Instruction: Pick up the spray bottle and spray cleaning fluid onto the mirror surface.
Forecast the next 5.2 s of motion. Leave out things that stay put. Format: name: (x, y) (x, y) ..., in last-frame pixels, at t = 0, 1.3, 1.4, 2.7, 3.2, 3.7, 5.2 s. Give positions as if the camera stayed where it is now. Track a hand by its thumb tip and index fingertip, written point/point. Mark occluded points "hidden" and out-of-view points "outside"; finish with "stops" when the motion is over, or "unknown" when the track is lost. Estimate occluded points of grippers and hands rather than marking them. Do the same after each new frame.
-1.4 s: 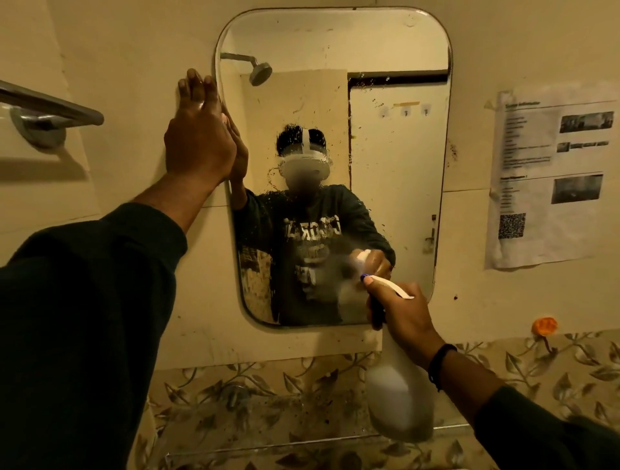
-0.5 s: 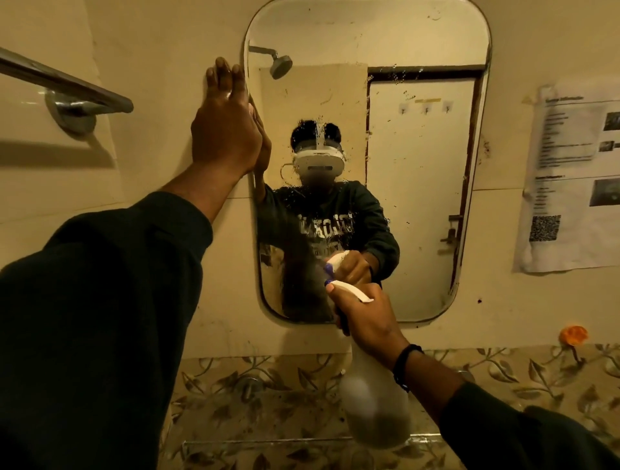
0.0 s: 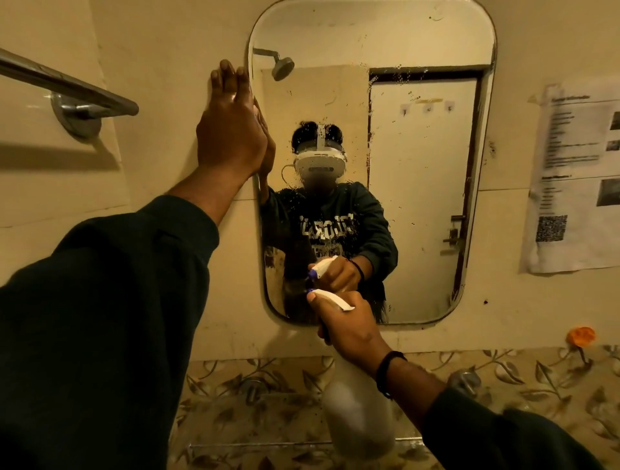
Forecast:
translucent spray bottle with white and blue trigger: (356, 386) (417, 407) (422, 409) (495, 385) (495, 376) (447, 339) (373, 344)
right hand: (312, 293)/(315, 319) (375, 303)/(379, 313) (380, 304)/(381, 320) (479, 280)/(472, 304) (462, 270)/(452, 291) (405, 239)/(394, 251) (342, 245)/(342, 265)

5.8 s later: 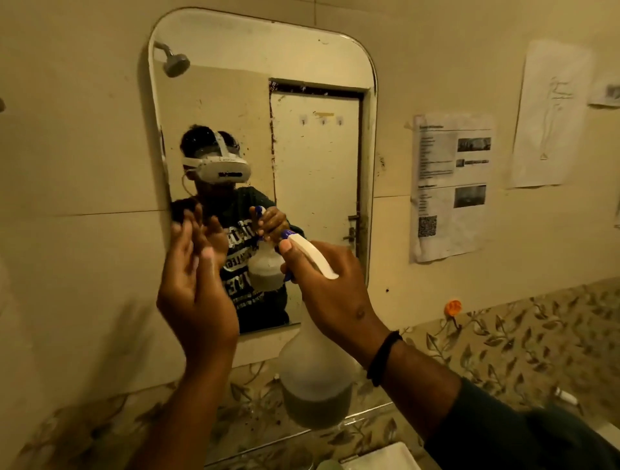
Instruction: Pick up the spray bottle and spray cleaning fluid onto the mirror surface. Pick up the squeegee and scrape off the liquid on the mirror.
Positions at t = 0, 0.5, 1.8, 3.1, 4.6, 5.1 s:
translucent spray bottle with white and blue trigger: (315, 353) (362, 346) (614, 467) outside hidden hidden
white squeegee with blue handle: hidden hidden outside outside (578, 450) (466, 321)
left hand: (204, 252)/(184, 226) (316, 343)/(331, 343) (562, 464)/(571, 458) outside (594, 456)/(606, 466) (490, 331)/(489, 334)
right hand: (288, 243)/(282, 257) (345, 235)/(335, 252) outside/(600, 444) outside outside (511, 370)/(497, 349)

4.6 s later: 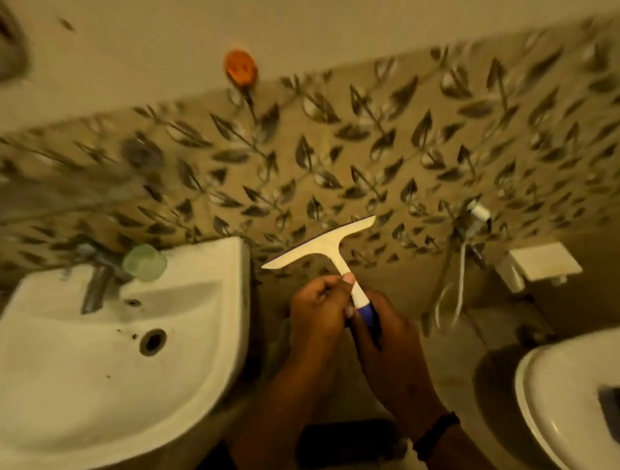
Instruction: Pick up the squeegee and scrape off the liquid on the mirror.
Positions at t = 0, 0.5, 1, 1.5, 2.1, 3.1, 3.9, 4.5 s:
white squeegee with blue handle: (344, 268) outside hidden hidden hidden hidden hidden hidden
left hand: (347, 276)/(356, 286) outside unknown
right hand: (350, 309)/(347, 295) outside unknown

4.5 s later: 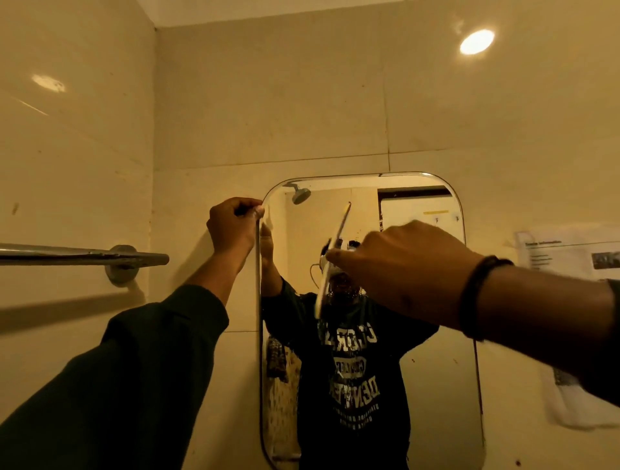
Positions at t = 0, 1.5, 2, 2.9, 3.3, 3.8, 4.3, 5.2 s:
white squeegee with blue handle: (332, 255) (394, 220) (353, 179) (398, 191) (436, 196) (442, 209) (443, 203) (440, 268)
right hand: (351, 267)/(325, 241) (414, 239)/(386, 207) (373, 176)/(355, 167) (423, 199)/(397, 178) (456, 203)/(435, 191) (465, 219)/(443, 195) (464, 211)/(442, 188) (480, 310)/(449, 256)

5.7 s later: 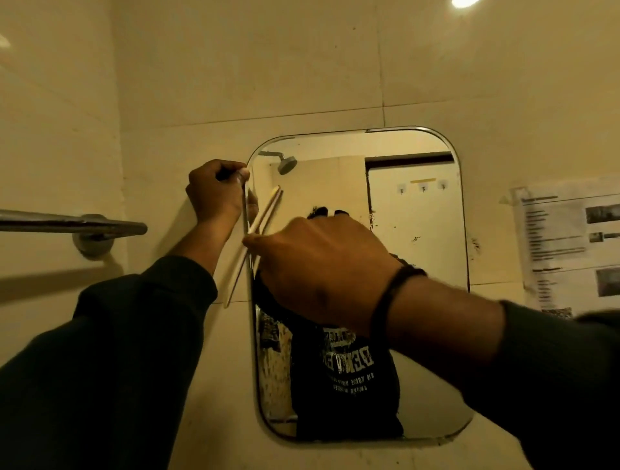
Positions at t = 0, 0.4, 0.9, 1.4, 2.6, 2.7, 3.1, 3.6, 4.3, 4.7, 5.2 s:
white squeegee with blue handle: (250, 240) (249, 203) (303, 222) (349, 225) (351, 217) (366, 224) (434, 226) (462, 249) (502, 279) (481, 235) (500, 329)
right hand: (258, 251)/(248, 235) (245, 233)/(255, 228) (295, 228)/(314, 226) (358, 237)/(355, 225) (364, 219)/(351, 201) (374, 233)/(364, 211) (453, 245)/(428, 224) (493, 268)/(457, 240) (528, 294)/(494, 255) (502, 252)/(474, 229) (523, 349)/(501, 294)

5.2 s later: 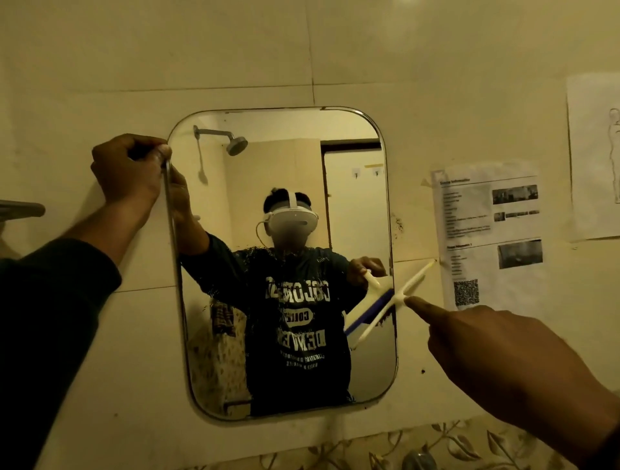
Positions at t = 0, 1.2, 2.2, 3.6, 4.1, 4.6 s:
white squeegee with blue handle: (404, 300) (224, 278) (237, 279) (351, 269) (421, 312) (406, 317)
right hand: (422, 317)/(406, 269) (235, 298)/(217, 271) (249, 299)/(237, 272) (379, 295)/(357, 265) (440, 328)/(412, 285) (428, 337)/(406, 286)

